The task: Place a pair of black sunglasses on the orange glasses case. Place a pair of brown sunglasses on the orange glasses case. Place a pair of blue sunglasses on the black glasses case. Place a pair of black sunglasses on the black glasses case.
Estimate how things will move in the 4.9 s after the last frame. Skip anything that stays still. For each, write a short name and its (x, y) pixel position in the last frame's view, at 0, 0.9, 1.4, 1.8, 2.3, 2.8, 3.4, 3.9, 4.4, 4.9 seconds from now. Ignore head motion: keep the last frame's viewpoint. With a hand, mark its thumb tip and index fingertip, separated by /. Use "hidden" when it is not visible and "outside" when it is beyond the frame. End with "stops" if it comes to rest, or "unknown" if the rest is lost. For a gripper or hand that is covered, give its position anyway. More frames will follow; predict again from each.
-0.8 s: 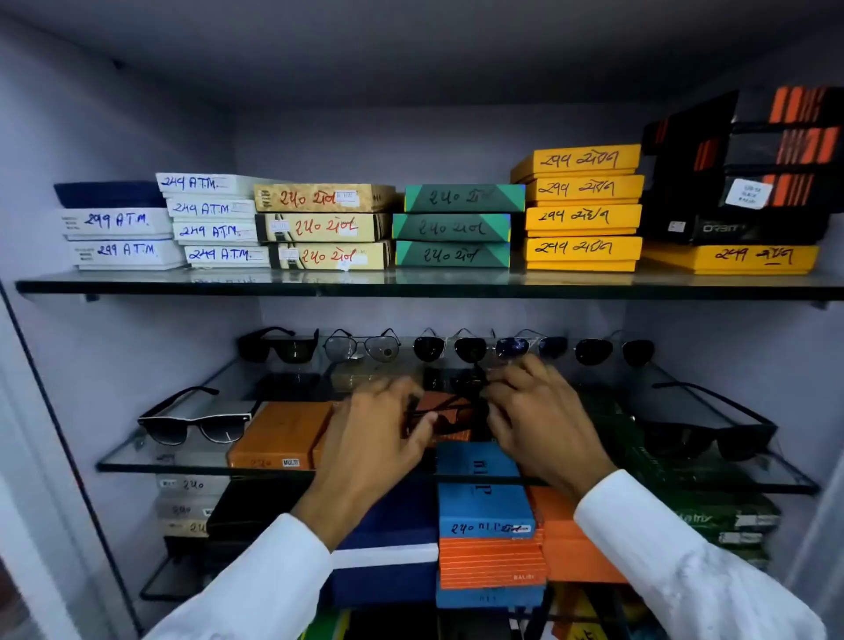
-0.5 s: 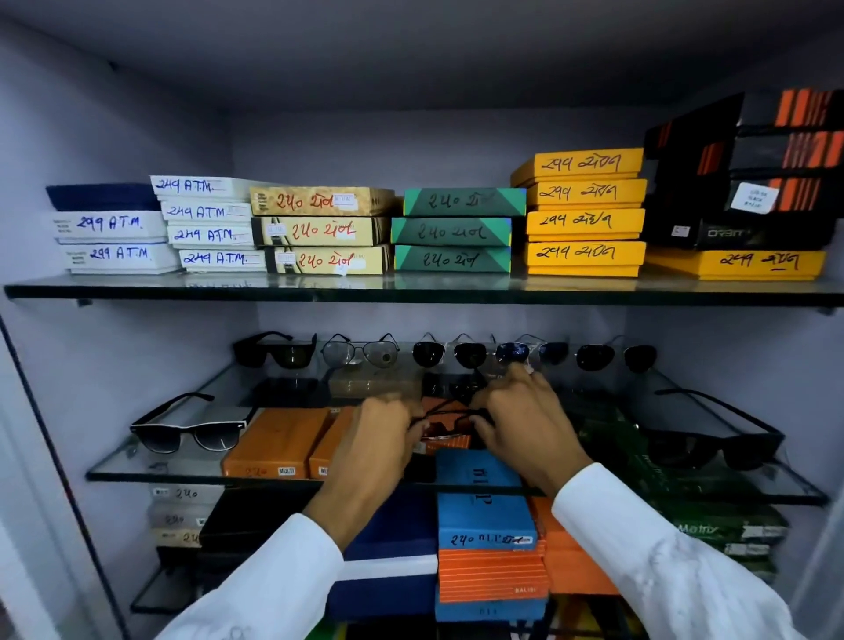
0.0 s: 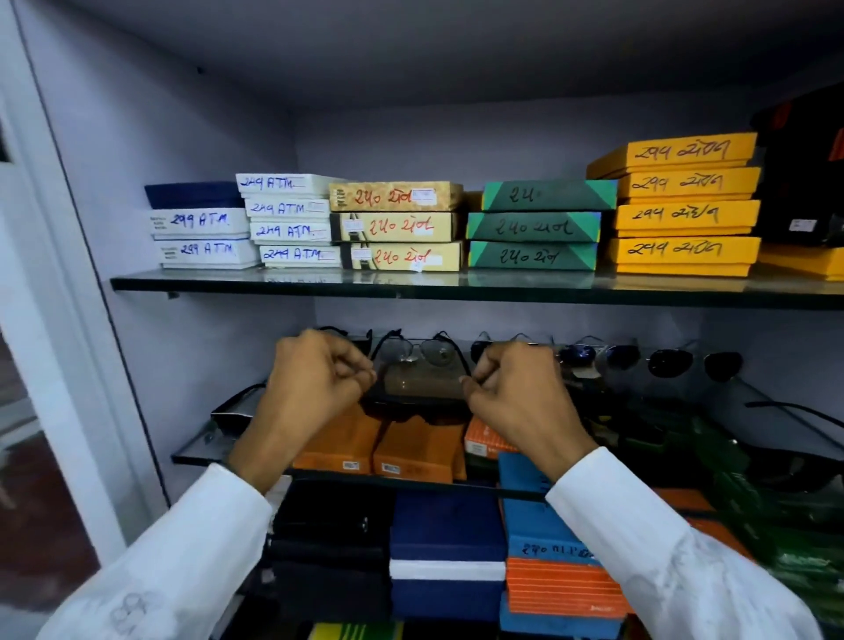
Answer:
black square-frame sunglasses: (417, 401) (384, 428) (374, 428) stops
brown-lens sunglasses: (509, 385) (509, 385) (543, 395) (538, 379) (520, 417) (533, 439) (679, 444) stops
dark-lens sunglasses: hidden hidden hidden hidden hidden hidden (589, 394) (655, 408) (637, 440) (656, 446)
left hand: (372, 376)/(374, 372) (388, 378)/(377, 382) (543, 395)/(536, 363) (516, 359)/(510, 351) (459, 385)/(469, 385) (463, 403)/(464, 403) (557, 375)/(546, 352) (601, 378)/(593, 380) (587, 407)/(579, 403) (623, 389)/(601, 398)
right hand: (466, 381)/(474, 385) (507, 385)/(520, 388) (582, 401)/(584, 404) (586, 382)/(584, 367) (558, 388)/(562, 391) (548, 408)/(552, 412) (633, 394)/(626, 391) (706, 380)/(707, 365) (691, 404)/(685, 403) (699, 396)/(695, 389)

